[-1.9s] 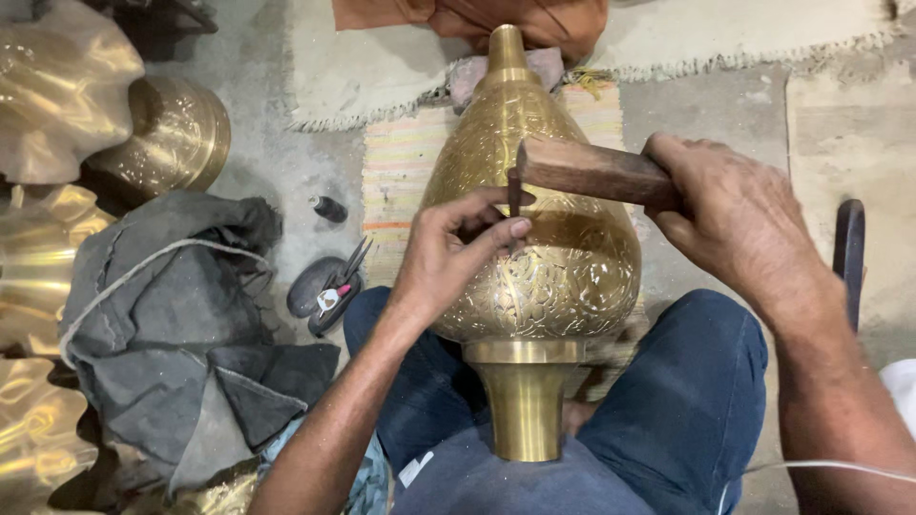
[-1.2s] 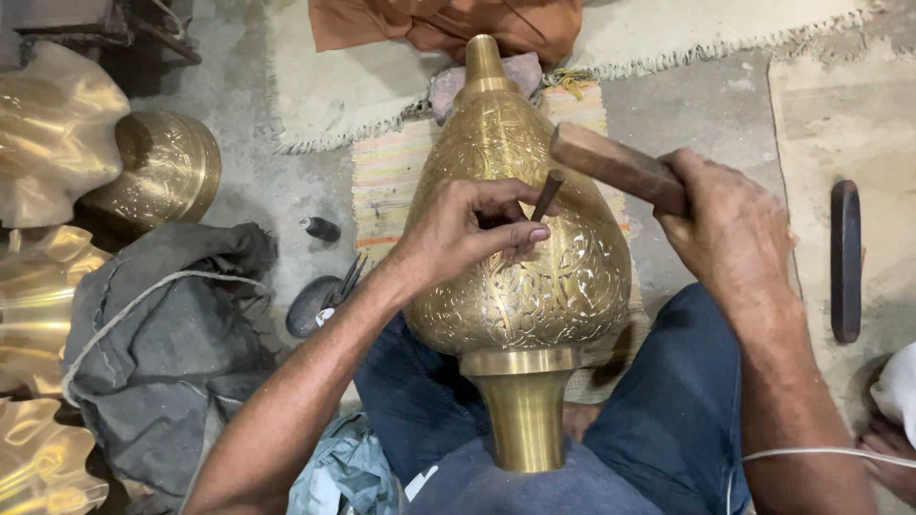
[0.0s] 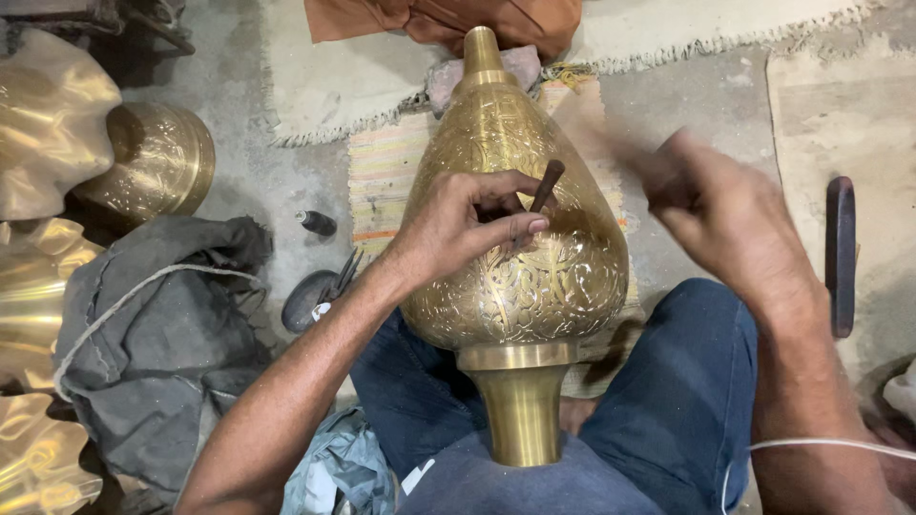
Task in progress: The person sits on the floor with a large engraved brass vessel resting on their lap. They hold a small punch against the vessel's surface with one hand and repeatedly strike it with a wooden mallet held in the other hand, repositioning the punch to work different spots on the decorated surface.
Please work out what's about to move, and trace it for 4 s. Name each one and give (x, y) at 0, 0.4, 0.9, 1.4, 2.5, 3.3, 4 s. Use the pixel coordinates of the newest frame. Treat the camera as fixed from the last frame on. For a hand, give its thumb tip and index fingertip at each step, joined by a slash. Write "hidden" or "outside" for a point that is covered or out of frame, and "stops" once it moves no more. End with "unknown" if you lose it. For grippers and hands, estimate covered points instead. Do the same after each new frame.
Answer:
brown wooden mallet stick: (647, 166) (691, 128) (665, 150) (635, 169) (633, 165) (628, 156) (625, 156)
right hand: (661, 199)/(667, 176) (648, 186)/(669, 171) (650, 202)/(674, 171) (653, 201)/(660, 169) (642, 204)/(644, 173) (643, 195)/(647, 164) (646, 190)/(647, 158)

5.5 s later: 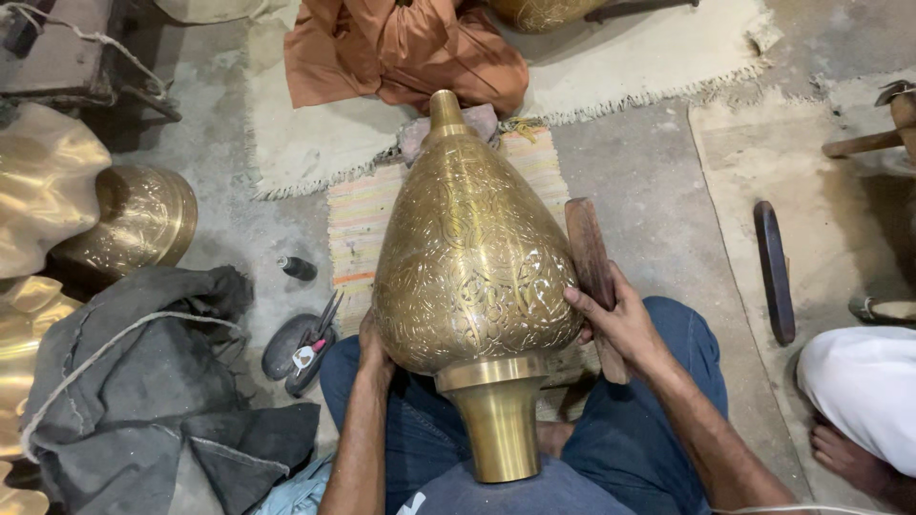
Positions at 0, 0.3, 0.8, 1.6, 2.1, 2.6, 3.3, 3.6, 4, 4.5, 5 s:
brown wooden mallet stick: (595, 286) (596, 287) (594, 281) (578, 275) (585, 272) (591, 303) (583, 277) (592, 265) (598, 300) (586, 283) (571, 282)
small metal punch: hidden hidden (365, 249) (338, 281) (360, 293) (344, 257) (362, 295) (359, 294) (338, 268) (357, 283) hidden
left hand: (388, 283)/(398, 269) (388, 290)/(398, 275) (374, 259)/(381, 257) (343, 275)/(357, 278) (357, 278)/(377, 267) (347, 255)/(356, 260) (371, 280)/(380, 281) (376, 276)/(376, 278) (348, 257)/(360, 265) (359, 273)/(377, 267) (372, 276)/(397, 263)
right hand: (563, 288)/(573, 260) (565, 291)/(578, 256) (566, 268)/(558, 255) (551, 296)/(564, 254) (550, 297)/(556, 238) (569, 254)/(546, 279) (557, 281)/(563, 258) (554, 276)/(568, 228) (565, 272)/(560, 278) (549, 292)/(562, 261) (534, 312)/(555, 262)

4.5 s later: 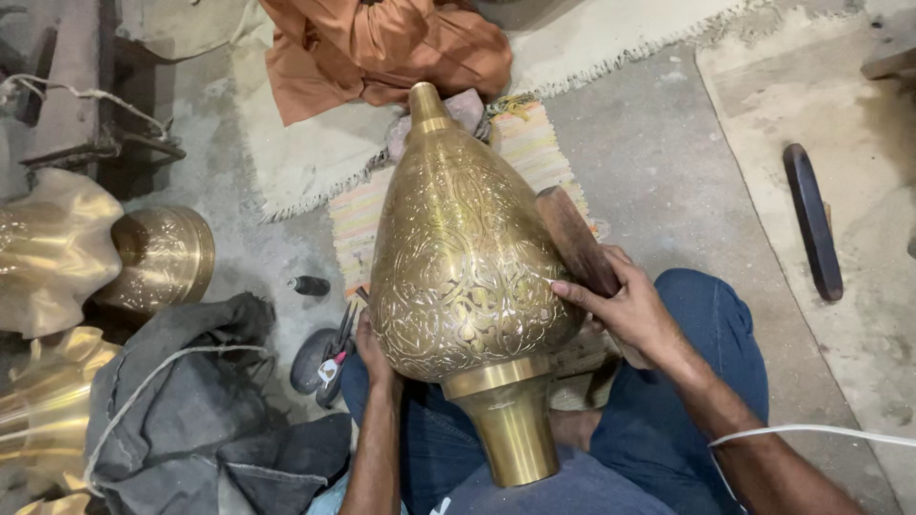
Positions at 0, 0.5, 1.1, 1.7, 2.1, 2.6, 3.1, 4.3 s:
brown wooden mallet stick: (591, 269) (574, 271) (613, 274) (599, 281) (567, 264) (608, 278) (611, 267) (604, 273)
small metal punch: (364, 298) hidden hidden (347, 289) (354, 280) (363, 269) (358, 272) (357, 263)
left hand: (364, 288)/(381, 279) (379, 288)/(402, 270) (365, 289)/(378, 283) (354, 278)/(367, 279) (386, 264)/(412, 262) (372, 250)/(384, 251) (368, 257)/(380, 259) (364, 247)/(377, 253)
right hand: (550, 286)/(565, 248) (537, 308)/(557, 251) (572, 260)/(569, 243) (565, 268)/(565, 263) (538, 305)/(564, 233) (556, 276)/(569, 236) (567, 284)/(574, 229) (553, 276)/(564, 216)

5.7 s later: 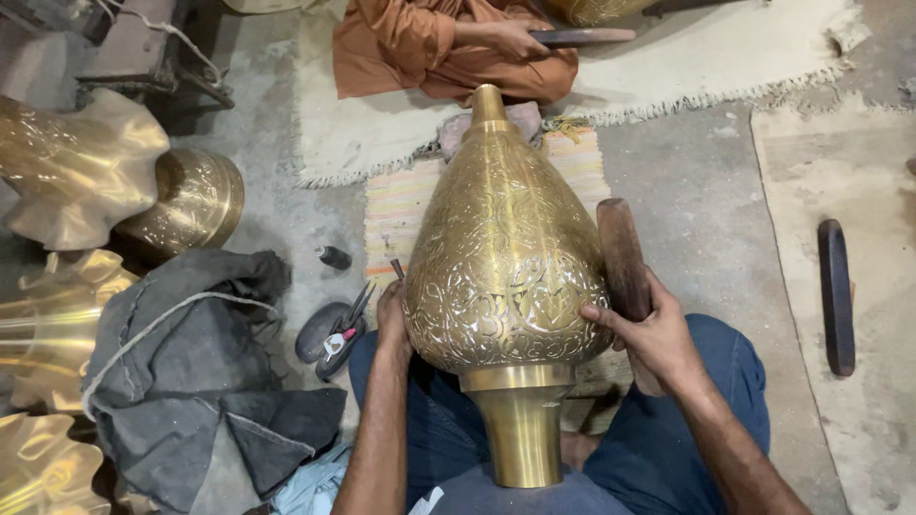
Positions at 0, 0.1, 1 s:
small metal punch: (399, 273) (400, 270) (389, 233)
left hand: (409, 259)/(422, 255) (410, 257)/(422, 253) (404, 235)/(398, 228)
right hand: (578, 307)/(604, 260) (581, 305)/(607, 257) (605, 289)/(635, 252)

